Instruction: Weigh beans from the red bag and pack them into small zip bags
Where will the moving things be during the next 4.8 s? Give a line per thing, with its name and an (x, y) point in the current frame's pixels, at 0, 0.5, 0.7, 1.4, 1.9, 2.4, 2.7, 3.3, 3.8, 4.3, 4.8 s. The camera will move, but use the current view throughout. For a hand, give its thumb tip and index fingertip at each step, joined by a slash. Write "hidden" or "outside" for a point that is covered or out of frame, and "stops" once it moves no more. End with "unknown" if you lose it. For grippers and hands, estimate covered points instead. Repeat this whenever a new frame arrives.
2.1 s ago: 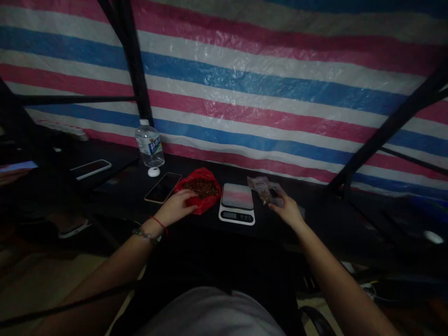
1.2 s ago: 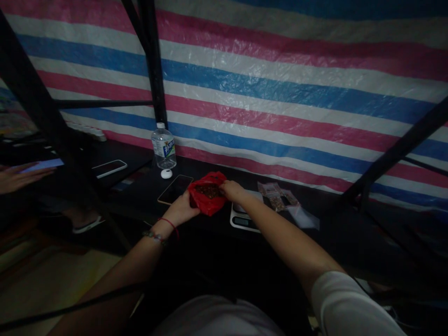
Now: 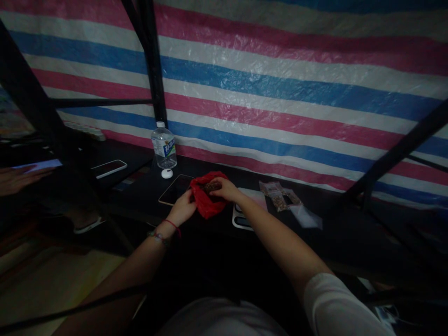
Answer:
small clear measuring cup: (213, 187) (212, 189) (214, 187) (218, 190) (240, 183) (254, 197) (253, 197) (253, 197) (253, 197) (253, 197) (260, 191)
left hand: (200, 201)/(202, 190) (194, 195)/(194, 187) (198, 197)/(196, 185) (215, 216)/(219, 213) (210, 215)/(214, 215) (212, 194)/(216, 190) (226, 196)/(220, 192) (215, 195)/(208, 190) (216, 195)/(206, 189) (212, 192)/(207, 190) (205, 191)/(207, 187)
right hand: (210, 196)/(209, 186) (210, 198)/(209, 189) (210, 197)/(211, 188) (216, 197)/(213, 183) (235, 190)/(235, 181) (256, 196)/(259, 183) (281, 208)/(279, 206) (287, 210)/(282, 209) (285, 211)/(282, 210) (269, 210)/(270, 200) (257, 194)/(263, 178)

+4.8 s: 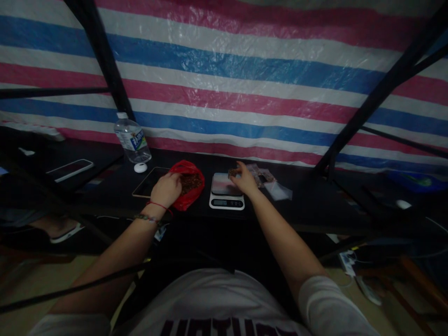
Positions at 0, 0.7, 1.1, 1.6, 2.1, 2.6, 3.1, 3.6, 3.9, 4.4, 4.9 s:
small clear measuring cup: (234, 174) (258, 186) (258, 188) (255, 187) (255, 187) (255, 187) (258, 187) (256, 179) (236, 180) (231, 181) (231, 181)
left hand: (179, 180)/(182, 177) (187, 183)/(188, 179) (188, 184)/(189, 181) (190, 184)/(192, 181) (209, 211)/(213, 208) (209, 212)/(211, 208) (192, 186)/(192, 186) (179, 182)/(177, 187) (175, 183)/(178, 183) (187, 190)/(189, 181) (185, 189)/(187, 186)
right hand: (231, 177)/(236, 161) (254, 192)/(262, 177) (254, 192)/(262, 177) (242, 211)/(239, 206) (240, 211)/(239, 206) (239, 210)/(239, 207) (255, 195)/(265, 175) (251, 186)/(261, 168) (234, 180)/(240, 162) (250, 186)/(256, 174) (254, 190)/(256, 181)

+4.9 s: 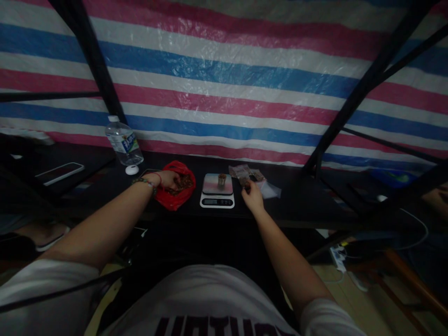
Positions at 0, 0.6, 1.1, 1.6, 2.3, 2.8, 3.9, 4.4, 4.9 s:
small clear zip bag: hidden hidden hidden hidden hidden hidden (262, 187) (208, 185) (213, 193)
left hand: (176, 190)/(179, 187) (177, 187)/(180, 186) (182, 183)/(183, 181) (217, 183)/(216, 181) (210, 174)/(214, 171) (200, 174)/(205, 172) (188, 183)/(197, 178) (199, 190)/(202, 187) (204, 199)/(205, 201)
right hand: (244, 190)/(246, 180) (246, 189)/(246, 182) (245, 189)/(245, 182) (245, 190)/(243, 186) (244, 190)/(241, 188) (245, 190)/(241, 189) (264, 187)/(264, 188) (212, 184)/(208, 186) (207, 200)/(208, 201)

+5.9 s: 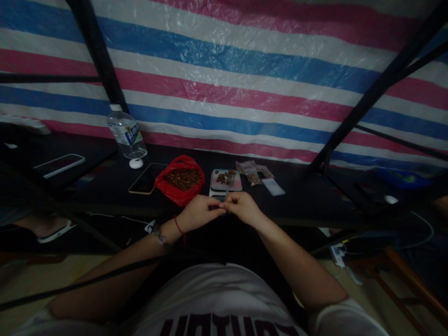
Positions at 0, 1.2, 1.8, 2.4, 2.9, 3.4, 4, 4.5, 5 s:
small clear measuring cup: (231, 176) (231, 176) (231, 176) (231, 176) (232, 176) (227, 175) (222, 188) (218, 192) (220, 188)
small clear zip bag: (225, 198) (222, 200) (219, 198) (215, 205) (207, 181) (208, 187) (212, 192) stops
left hand: (225, 212)/(224, 214) (222, 205)/(221, 212) (216, 204)/(215, 212) (219, 221)/(225, 193) (215, 190)/(211, 173) (215, 195)/(211, 178) (218, 200)/(215, 184) stops
right hand: (220, 205)/(227, 211) (224, 204)/(222, 208) (224, 204)/(215, 202) (215, 214)/(213, 204) (231, 179)/(239, 165) (225, 180)/(227, 170) (221, 196)/(219, 185) (219, 197)/(215, 189) (222, 191)/(219, 178)

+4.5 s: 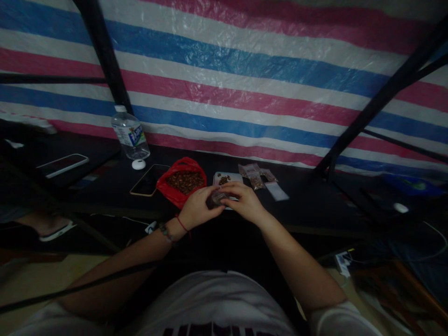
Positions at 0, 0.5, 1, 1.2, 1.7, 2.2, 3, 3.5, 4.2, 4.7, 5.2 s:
small clear measuring cup: (221, 196) (223, 192) (253, 179) (257, 185) hidden hidden hidden hidden hidden hidden hidden
small clear zip bag: (215, 199) (215, 195) (206, 197) (199, 193) (199, 193) (197, 192) (197, 182) (192, 179) stops
left hand: (223, 207)/(221, 191) (222, 204)/(219, 188) (207, 185)/(210, 180) (197, 177)/(206, 179) (201, 178)/(207, 178) (201, 178)/(207, 179) (206, 185)/(203, 174) (202, 181)/(198, 171) (197, 178)/(192, 169) stops
right hand: (222, 201)/(218, 193) (225, 196)/(223, 182) (251, 188)/(248, 176) (260, 194)/(260, 186) (226, 175)/(224, 174) (219, 184)/(219, 183) (226, 176)/(222, 175) (192, 176)/(188, 175) (210, 165)/(205, 165) (226, 184)/(226, 183) (231, 184)/(226, 183)

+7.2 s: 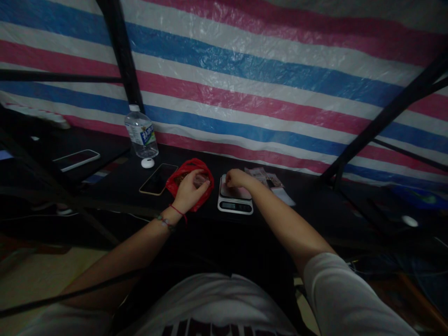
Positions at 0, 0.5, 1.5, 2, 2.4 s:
small clear zip bag: (201, 181) (208, 187) (229, 211) (233, 203) (234, 202)
left hand: (209, 182)/(205, 172) (216, 189)/(213, 177) (233, 208)/(233, 190) (237, 214)/(238, 208) (230, 199)/(230, 197)
right hand: (229, 187)/(227, 185) (229, 180)/(225, 178) (240, 200)/(236, 203) (241, 198)/(241, 202) (241, 197)/(241, 198)

